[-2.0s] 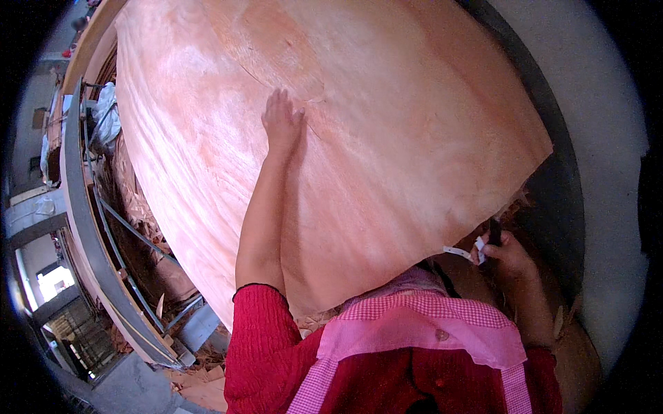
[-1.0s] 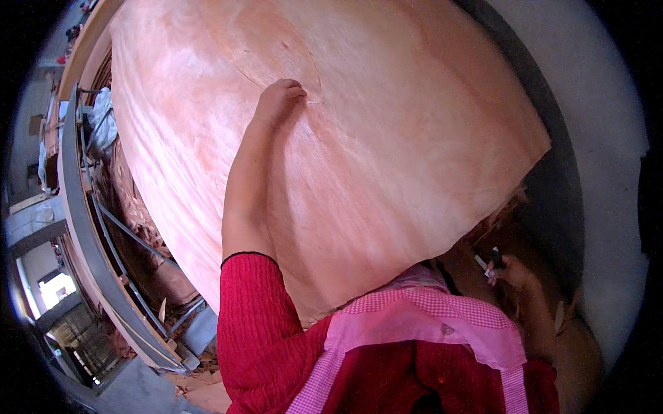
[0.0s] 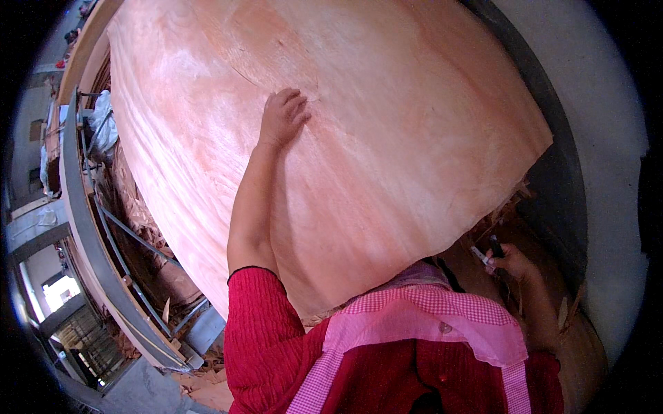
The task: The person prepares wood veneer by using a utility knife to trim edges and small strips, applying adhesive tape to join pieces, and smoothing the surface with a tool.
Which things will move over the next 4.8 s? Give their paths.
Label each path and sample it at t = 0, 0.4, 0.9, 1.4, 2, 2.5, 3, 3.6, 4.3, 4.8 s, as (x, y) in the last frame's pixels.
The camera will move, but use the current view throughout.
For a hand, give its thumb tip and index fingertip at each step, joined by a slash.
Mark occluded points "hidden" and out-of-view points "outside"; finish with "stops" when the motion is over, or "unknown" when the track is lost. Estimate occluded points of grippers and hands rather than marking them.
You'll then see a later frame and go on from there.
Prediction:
black utility knife: (496, 248) (487, 283) (527, 254) (387, 107) (365, 103) (315, 83) (309, 87) (312, 85) (316, 81) (317, 88)
strip of white tape: (480, 255) (476, 283) (505, 260) hidden hidden (318, 100) (315, 108) (318, 103) (313, 110) (308, 111)
left hand: (306, 114)/(302, 98) (309, 117)/(307, 108) (318, 116)/(312, 111) (320, 115)/(308, 121) (312, 112)/(312, 118) (322, 103)/(319, 115) (320, 106)/(316, 109) (322, 100)/(321, 104) (315, 114)/(311, 114) (311, 112)/(308, 116)
right hand: (489, 262)/(488, 259) (483, 297)/(483, 289) (531, 239)/(525, 243) (379, 115)/(376, 113) (354, 108)/(352, 109) (321, 90)/(323, 87) (320, 97)/(321, 91) (320, 95)/(321, 90) (319, 99)/(323, 94) (320, 99)/(326, 96)

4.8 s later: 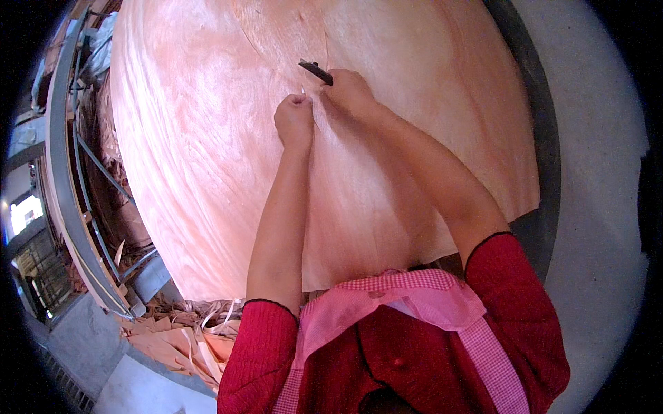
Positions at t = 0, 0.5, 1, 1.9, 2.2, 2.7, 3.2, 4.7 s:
left hand: (309, 99)/(304, 100) (306, 108)/(306, 107) (298, 88)/(299, 78) (299, 81)/(303, 73) (300, 90)/(301, 75) (307, 98)/(304, 77) (306, 97)/(309, 80) (226, 200)/(204, 196)
right hand: (322, 88)/(329, 86) (319, 94)/(320, 96) (324, 91)/(326, 92) (322, 93)/(322, 94) (321, 96)/(320, 93) (320, 93)/(318, 94) (321, 95)/(320, 97) (326, 85)/(322, 59)

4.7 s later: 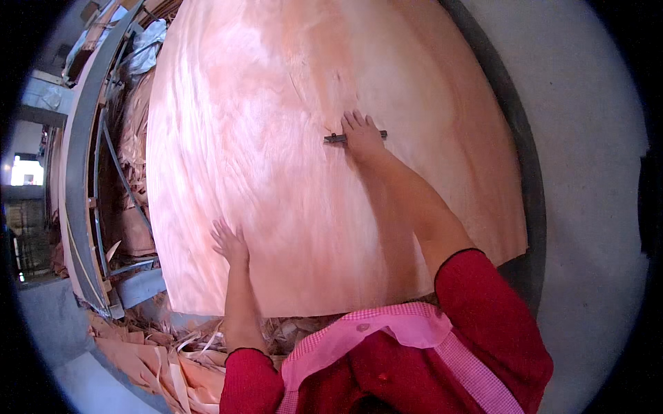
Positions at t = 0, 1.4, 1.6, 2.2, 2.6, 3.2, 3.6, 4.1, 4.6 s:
black utility knife: (354, 137) (269, 289) (256, 282) (159, 296) (107, 285) (95, 295) (88, 297) (84, 287) (72, 282)
long bamboo stick: (73, 243) (73, 243) (73, 243) (73, 243) (73, 243) (78, 270) (77, 301) (76, 287) (66, 272)
left hand: (240, 227)/(221, 219) (246, 361)/(245, 355) (235, 361)/(233, 356) (210, 374)/(210, 371) (166, 353)/(167, 350) (127, 342)/(127, 338) (93, 326)/(93, 324) (86, 309)/(87, 307) (86, 300)/(84, 296)
right hand: (346, 140)/(346, 117) (267, 293)/(254, 279) (252, 292)/(247, 275) (159, 298)/(157, 292) (110, 292)/(107, 283) (97, 303)/(98, 296) (90, 302)/(89, 298) (84, 289)/(84, 286) (72, 281)/(72, 280)

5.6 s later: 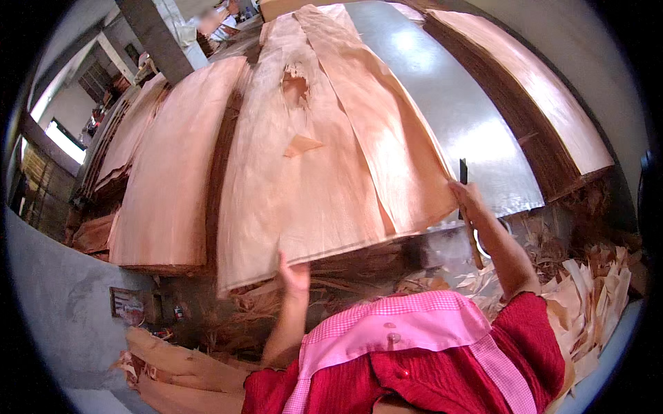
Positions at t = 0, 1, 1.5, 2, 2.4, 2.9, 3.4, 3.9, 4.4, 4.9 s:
black utility knife: (463, 181) (535, 197) (556, 192) (557, 230) (563, 220) (552, 215) (553, 216) (562, 221) (467, 190) (618, 226)
long bamboo stick: (471, 240) hidden hidden (563, 201) (561, 174) (547, 130) (550, 127) (551, 116) (518, 110) (525, 121)
large veneer sheet with a knot hole: (326, 145) (409, 134) (451, 117) (472, 117) (485, 121) (490, 98) (480, 104) (481, 111) (478, 117) (478, 117)
left hand: (283, 252)/(295, 243) (392, 234)/(395, 236) (422, 223)/(421, 227) (431, 223)/(429, 227) (435, 219)/(433, 224) (450, 198)/(436, 188) unknown
right hand: (450, 183)/(454, 196) (530, 180)/(528, 190) (549, 193)/(548, 195) (551, 229)/(550, 232) (558, 220)/(559, 223) (549, 217)/(549, 221) (548, 217)/(546, 221) (555, 220)/(556, 227) (466, 198)/(458, 193) (614, 221)/(612, 218)

